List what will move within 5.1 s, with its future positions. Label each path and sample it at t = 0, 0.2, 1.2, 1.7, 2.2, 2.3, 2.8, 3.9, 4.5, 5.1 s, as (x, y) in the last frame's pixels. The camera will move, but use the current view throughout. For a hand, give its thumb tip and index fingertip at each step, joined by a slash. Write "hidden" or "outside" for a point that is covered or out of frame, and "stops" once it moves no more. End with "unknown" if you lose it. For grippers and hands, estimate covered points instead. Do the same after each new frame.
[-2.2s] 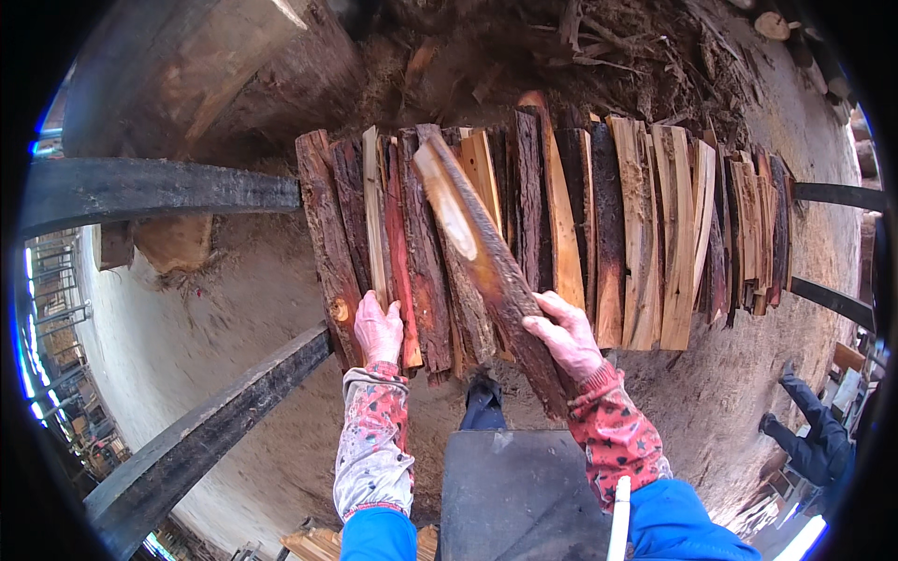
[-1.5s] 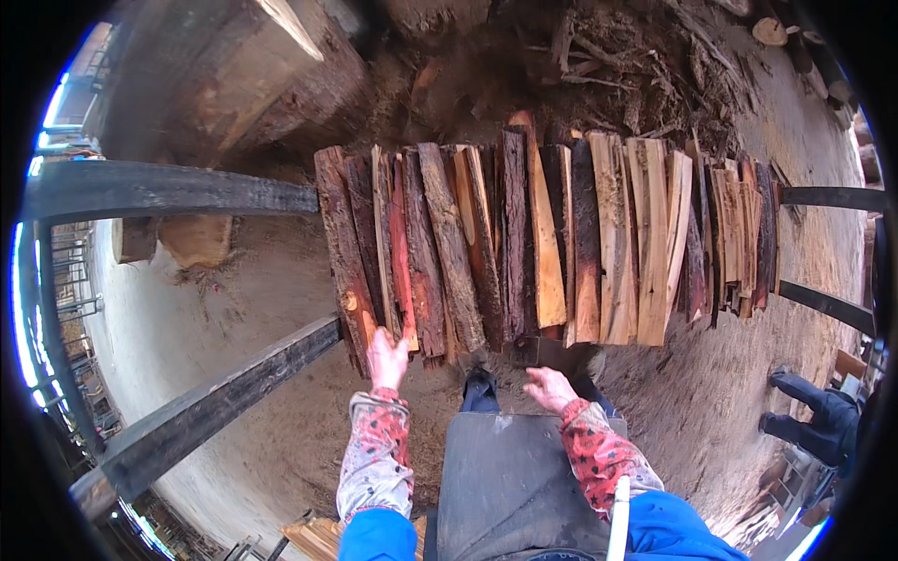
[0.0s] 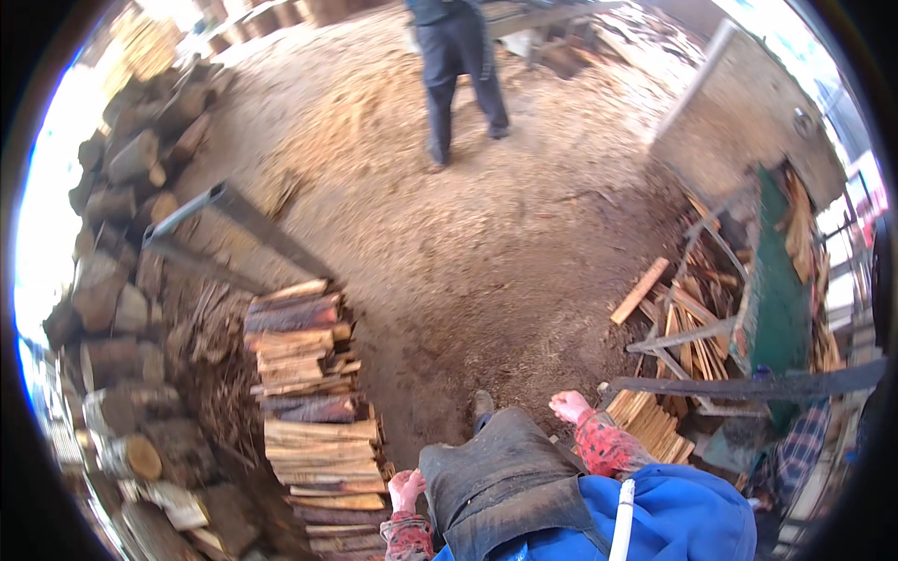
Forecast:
long pale wooden plank: hidden hidden hidden hidden hidden hidden (795, 203) (795, 203) (781, 199) (770, 178)
left hand: (417, 471)/(415, 473) (412, 457)/(412, 465) (499, 207)/(493, 212) (555, 211)/(543, 216) (603, 143)/(596, 146) (626, 134)/(620, 137) (663, 157)/(660, 159) (708, 155)/(705, 156) (726, 160)/(723, 163) (759, 190)/(755, 194)
right hand: (548, 404)/(555, 407) (540, 382)/(542, 382) (630, 309)/(628, 315) (721, 225)/(724, 231) (712, 209)/(712, 215) (717, 205)/(717, 209) (739, 192)/(742, 195) (778, 209)/(785, 214) (767, 213)/(776, 225) (754, 190)/(760, 205)

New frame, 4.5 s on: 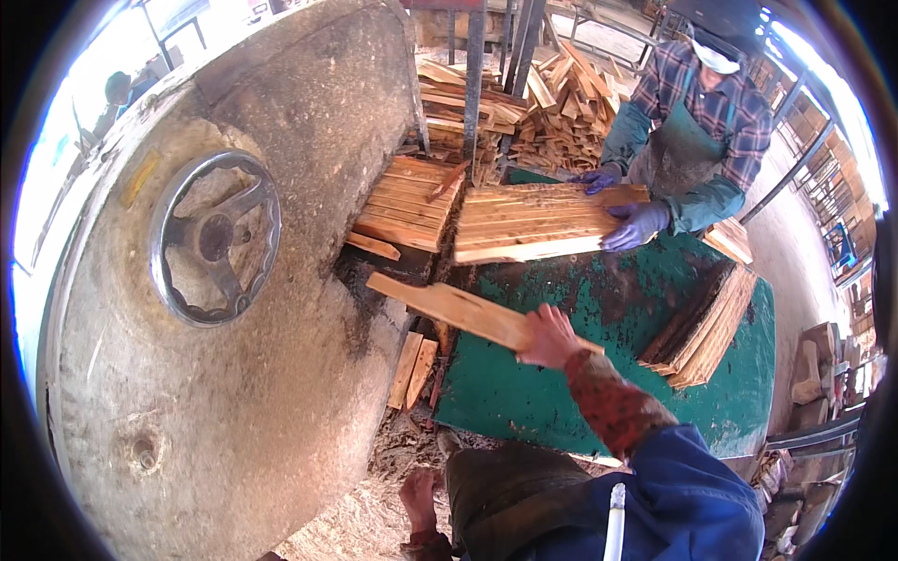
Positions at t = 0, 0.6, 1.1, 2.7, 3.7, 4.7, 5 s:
long pale wooden plank: (480, 316) (461, 385) (465, 390) hidden hidden hidden hidden
orange plank with a bark-edged tip: (373, 245) (373, 245) (371, 279) (507, 403) (495, 402) hidden hidden
rough bark slab with a pale knotted end: hidden hidden hidden (593, 310) (490, 319) (515, 401) (508, 401)
pair of thin bark-edged boards: hidden hidden hidden hidden (577, 354) (602, 352) (573, 329)
left hand: (428, 473)/(430, 471) (490, 402)/(490, 401) (491, 397)/(487, 395) (477, 398)/(468, 391) (469, 401)/(459, 393) (466, 395)/(453, 393) (464, 399)/(451, 396)
right hand: (523, 359)/(532, 323) (528, 440)/(537, 403) (425, 329)/(415, 291) (589, 370)/(582, 337) (506, 336)/(525, 313) (623, 359)/(617, 334) (607, 349)/(605, 328)

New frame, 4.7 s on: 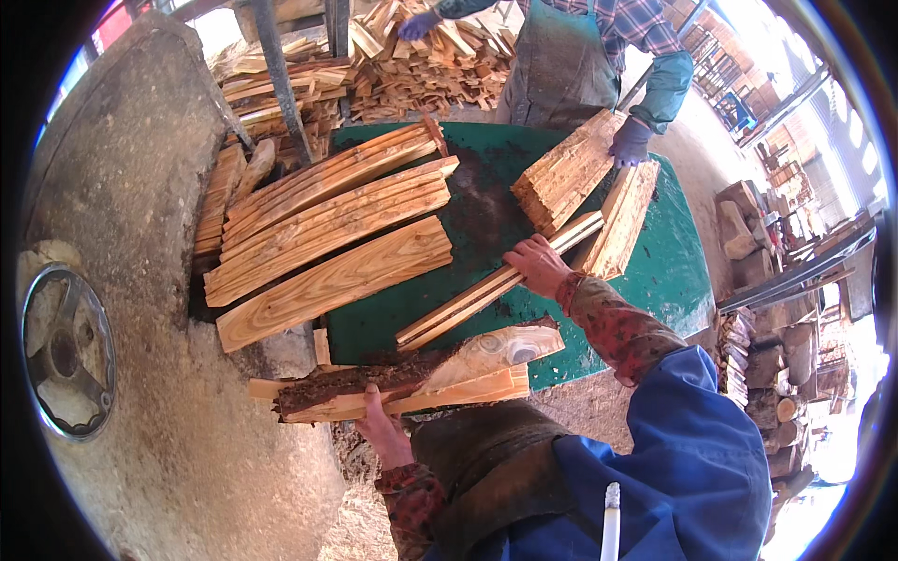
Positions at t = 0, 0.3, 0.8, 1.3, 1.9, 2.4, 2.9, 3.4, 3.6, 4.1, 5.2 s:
bundle of wooden offcut slabs: (414, 384) (408, 387) (404, 391) (392, 387) (391, 381) (391, 371) (384, 378) (403, 374) (403, 372) (395, 374) (390, 377)
pair of thin bark-edged boards: (500, 282) (453, 272) (383, 308) (390, 355) (387, 356) (387, 344) (370, 348) (394, 344) (394, 343) hidden hidden
mottled brown bark slab: hidden hidden hidden hidden (378, 143) (378, 143) (378, 143) (340, 225) (351, 222) (355, 334) (389, 372)
dark bark slab: hidden hidden hidden (217, 282) (217, 282) (217, 282) (217, 282) (217, 282) (217, 282) (217, 282) (291, 256)
left hand: (369, 386)/(361, 386) (369, 391)/(359, 390) (378, 389)/(365, 389) (378, 387)/(371, 384) (377, 383)/(369, 376) (379, 382)/(373, 378) (389, 382)/(382, 379) (385, 385)/(378, 385) (384, 385)/(376, 384) (378, 394)/(365, 393) (387, 379)/(372, 377)
right hand: (524, 282)/(507, 259) (498, 281)/(487, 259) (416, 318)/(425, 299) (412, 369)/(406, 342) (417, 367)/(401, 346) (419, 368)/(407, 343) (381, 314)/(357, 279) (379, 218)/(333, 203) (383, 214)/(346, 196) (410, 352)/(400, 299) (387, 263)/(370, 230)

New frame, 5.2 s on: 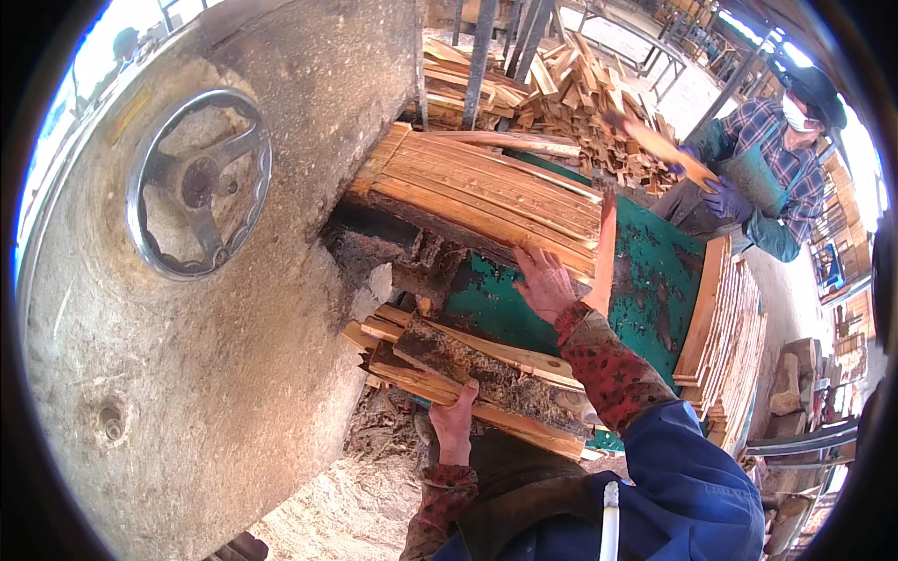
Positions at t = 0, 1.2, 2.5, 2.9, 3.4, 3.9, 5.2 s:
bundle of wooden offcut slabs: (474, 381) (464, 372) (458, 385) (452, 380) (462, 388) stops
dark bark slab: (463, 237) (464, 357) (452, 373) (438, 363) (461, 381) (456, 382) (476, 369)
narrow reddish-brown bark slab: hidden hidden (413, 223) (413, 223) (404, 227) (409, 246) (448, 402)
left hand: (474, 381)/(454, 374) (463, 386)/(452, 384) (440, 405)/(434, 399) (448, 404)/(440, 400) (455, 398)/(439, 393) (456, 399)/(445, 392) (425, 412)/(440, 395)
right hand: (519, 284)/(520, 249) (514, 420)/(528, 366) (488, 423)/(492, 369) (483, 416)/(488, 360) (463, 272)/(466, 236) (472, 289)/(475, 269) (549, 459)/(550, 439)

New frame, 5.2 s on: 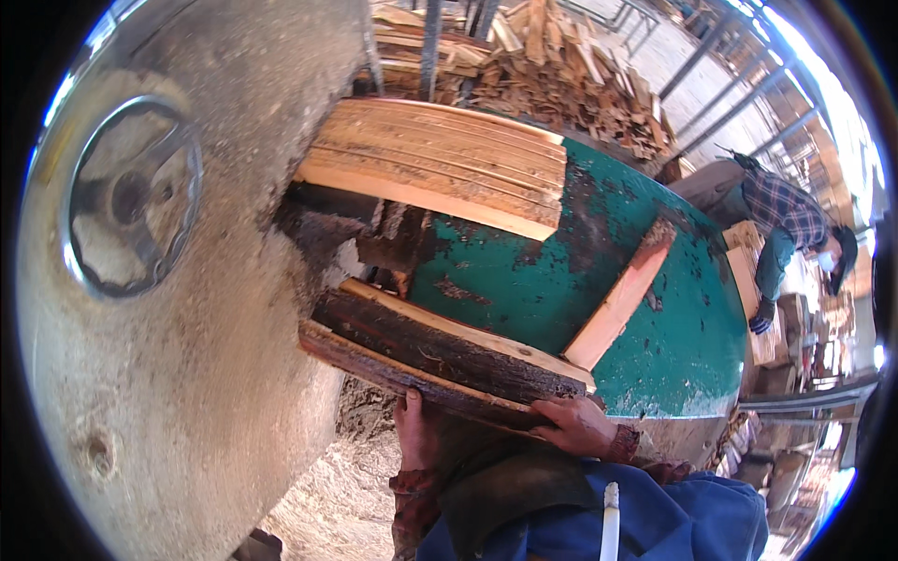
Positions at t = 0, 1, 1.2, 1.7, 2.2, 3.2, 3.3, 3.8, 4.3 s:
bundle of wooden offcut slabs: (442, 359) (447, 360) (446, 360) (437, 352) (429, 341) (430, 342) (428, 342) (433, 353) (435, 352)
dark bark slab: (449, 349) (445, 353) (444, 353) (430, 344) (428, 332) (426, 331) (424, 331) (430, 344) (435, 345)
narrow reddish-brown bark slab: (425, 384) (427, 380) (426, 380) (414, 373) (406, 357) (408, 358) (408, 359) (418, 371) (425, 375)
pale slab with a rough bark back: hidden hidden hidden (535, 119) (535, 119) (535, 119) (535, 119) (535, 119) (666, 326)
left hand: (405, 393)/(419, 373) (402, 384)/(415, 376) (409, 385)/(412, 380) (417, 383)/(422, 379) (403, 367)/(410, 364) (398, 367)/(401, 365) (396, 367)/(400, 365) (388, 365)/(394, 362) (383, 365)/(392, 357)
right hand: (537, 433)/(537, 411) (470, 413)/(468, 345) (468, 412)/(468, 344) (470, 409)/(469, 342) (456, 395)/(458, 330) (453, 397)/(458, 330) (454, 396)/(457, 329) (509, 363)/(518, 337) (639, 332)/(664, 333)

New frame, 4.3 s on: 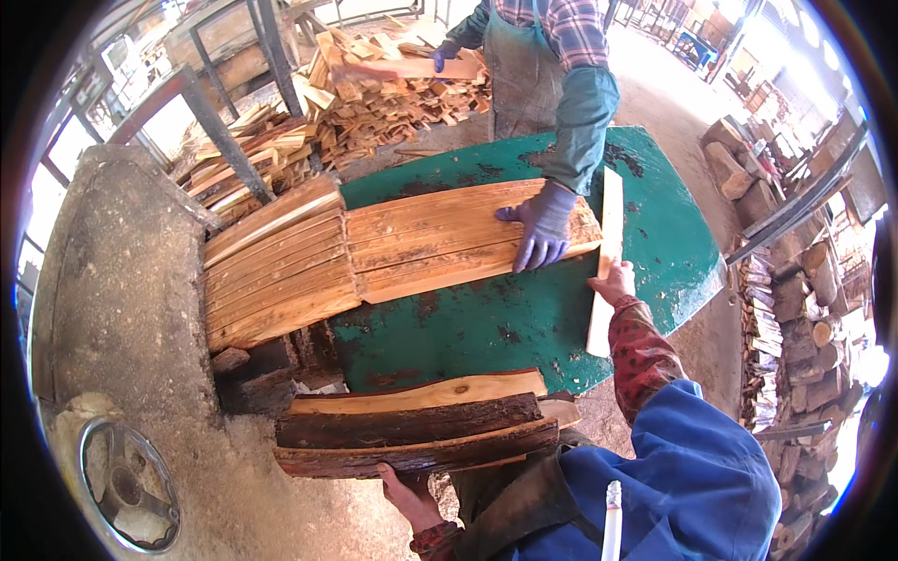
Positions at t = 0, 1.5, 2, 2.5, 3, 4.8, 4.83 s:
bundle of wooden offcut slabs: (414, 428) (394, 437) (409, 430) (388, 435) (392, 432) stops
narrow reddish-brown bark slab: (414, 454) (393, 455) (406, 451) hidden hidden hidden hidden
pale slab with a rough bark back: (608, 264) (356, 437) (367, 431) (342, 442) (343, 438) stops
wide dark bark slab with an orange cut patch: hidden (236, 379) (236, 379) (238, 380) (242, 371) (286, 367) (287, 368)
left hand: (377, 467)/(385, 451) (401, 451)/(399, 444) (406, 451)/(402, 444) (408, 446)/(400, 441) (413, 443)/(406, 439) (401, 443)/(399, 441) (400, 444)/(398, 441)
right hand: (590, 281)/(615, 263) (449, 429)/(427, 388) (408, 398)/(395, 374) (264, 391)/(245, 378) (266, 363)/(260, 355) (335, 360)/(329, 334) (345, 361)/(340, 334)

